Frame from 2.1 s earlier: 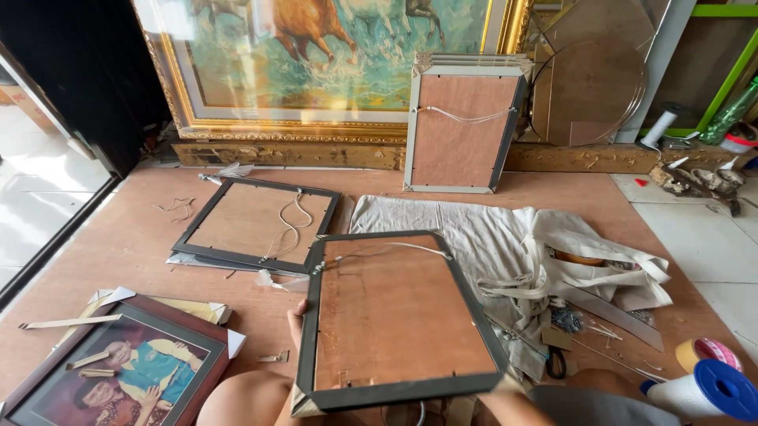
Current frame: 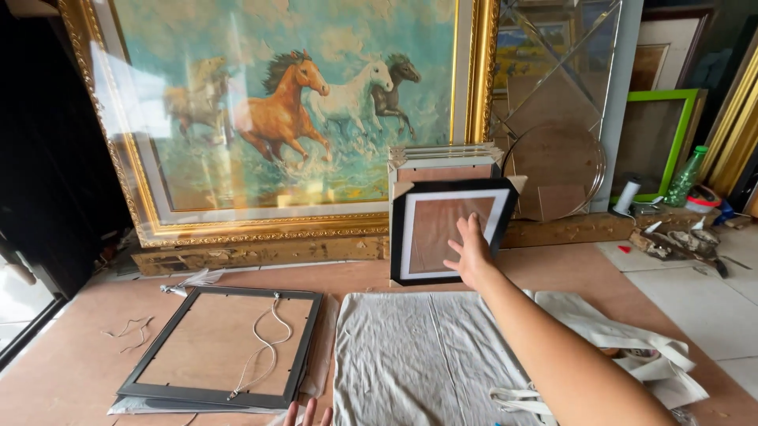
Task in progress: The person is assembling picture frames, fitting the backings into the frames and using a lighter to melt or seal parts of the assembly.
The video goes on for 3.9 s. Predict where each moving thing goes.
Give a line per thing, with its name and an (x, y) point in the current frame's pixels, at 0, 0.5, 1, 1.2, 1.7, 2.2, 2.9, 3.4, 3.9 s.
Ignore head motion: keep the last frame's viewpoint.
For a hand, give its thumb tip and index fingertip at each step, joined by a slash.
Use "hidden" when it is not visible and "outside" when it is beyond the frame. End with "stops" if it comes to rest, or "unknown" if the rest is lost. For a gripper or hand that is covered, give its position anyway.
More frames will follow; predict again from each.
black picture frame with cardboard corners: (450, 231) (442, 221) (432, 222) stops
black picture frame with white mat and hanging cord: (227, 343) (227, 343) (227, 343) (227, 343) (227, 343) (223, 348) (250, 302) (398, 321) (414, 355)
right hand: (477, 211)/(461, 218) (465, 205)/(449, 211) (430, 405)/(427, 420) (412, 420)/outside (287, 371)/(298, 363) (268, 364)/(289, 367) (268, 336)/(267, 326) (400, 413)/(409, 389) outside

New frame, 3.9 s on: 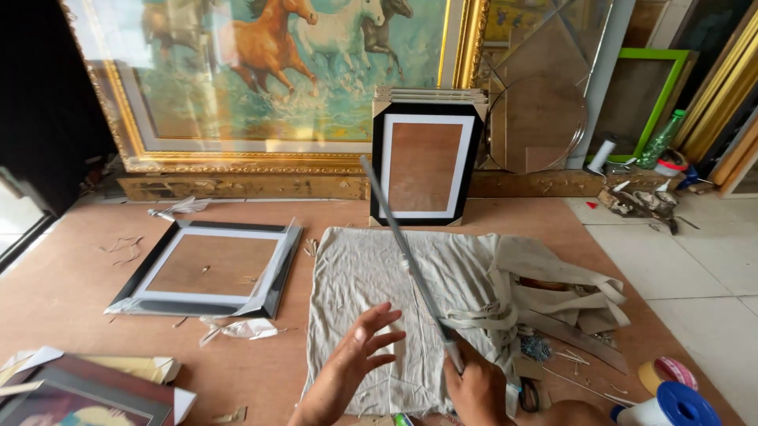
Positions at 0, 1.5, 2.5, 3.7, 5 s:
black picture frame with white mat and hanging cord: (411, 263) (380, 322) (386, 324) (384, 320) (393, 324)
clear plastic wrapping strips: hidden (382, 384) (399, 357) (385, 333) (374, 288)
left hand: (363, 324)/(389, 302) (308, 367)/(318, 354) (379, 371)/(381, 374) (399, 350)/(399, 357) (386, 302)/(386, 312)
right hand: (447, 355)/(454, 342) (417, 402)/(422, 398) (436, 352)/(434, 340) (452, 372)/(452, 346) (420, 245)/(409, 240)

